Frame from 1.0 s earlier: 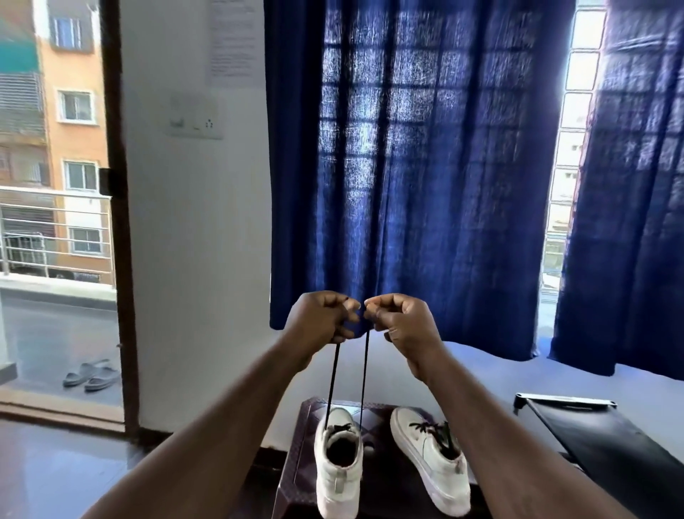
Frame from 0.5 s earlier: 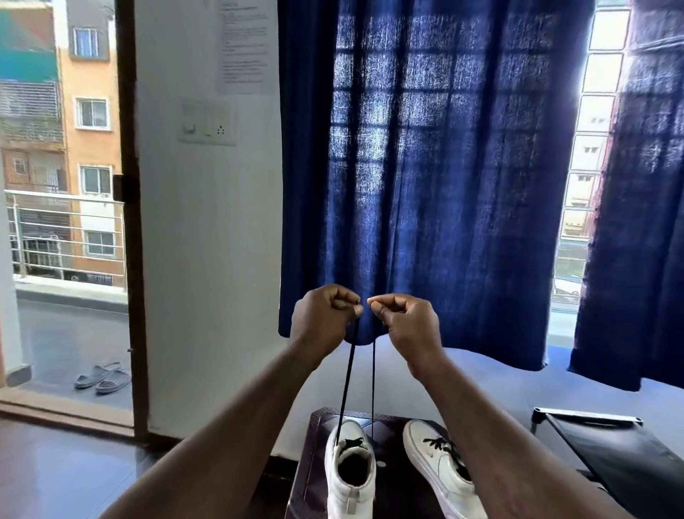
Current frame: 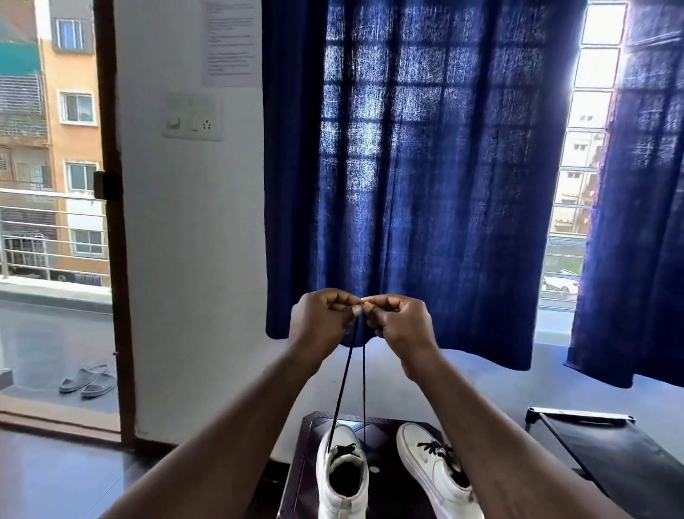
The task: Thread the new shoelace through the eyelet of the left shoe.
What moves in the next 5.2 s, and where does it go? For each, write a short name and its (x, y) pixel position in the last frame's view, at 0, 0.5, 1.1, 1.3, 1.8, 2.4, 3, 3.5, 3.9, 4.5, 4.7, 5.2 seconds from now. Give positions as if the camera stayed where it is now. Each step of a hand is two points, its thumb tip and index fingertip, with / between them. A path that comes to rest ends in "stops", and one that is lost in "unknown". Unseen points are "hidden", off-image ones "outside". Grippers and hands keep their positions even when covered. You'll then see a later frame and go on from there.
white sneaker: (342, 473) (342, 473) (342, 473) (342, 473) (342, 473) (342, 473) (340, 482) (340, 486) (342, 484) (343, 484) (354, 485) (492, 499)
white sneaker: (436, 471) (436, 471) (436, 471) (436, 471) (436, 471) (436, 471) (436, 471) (436, 471) (436, 471) (431, 479) (436, 482) (548, 515)
black shoelace: (356, 375) (355, 374) (364, 391) (358, 399) (365, 426) (349, 455) (355, 468) (348, 468) (347, 463) (346, 457) (356, 457) (482, 468)
left hand: (358, 309)/(359, 306) (357, 306)/(363, 306) (326, 345)/(340, 341) (334, 418)/(351, 411) (352, 414)/(362, 417) (330, 449)/(334, 453) (331, 466)/(338, 456) (330, 477)/(337, 471) (350, 488)/(349, 482) (351, 512)/(348, 498) (358, 510)/(353, 500) outside
right hand: (369, 305)/(362, 304) (374, 316)/(384, 302) (366, 379)/(367, 388) (370, 388)/(363, 389) (377, 436)/(373, 427) (355, 456)/(354, 449) (353, 490)/(356, 484) (356, 493)/(347, 462) (361, 493)/(354, 474) (458, 512)/(455, 478) (466, 515)/(456, 492) outside

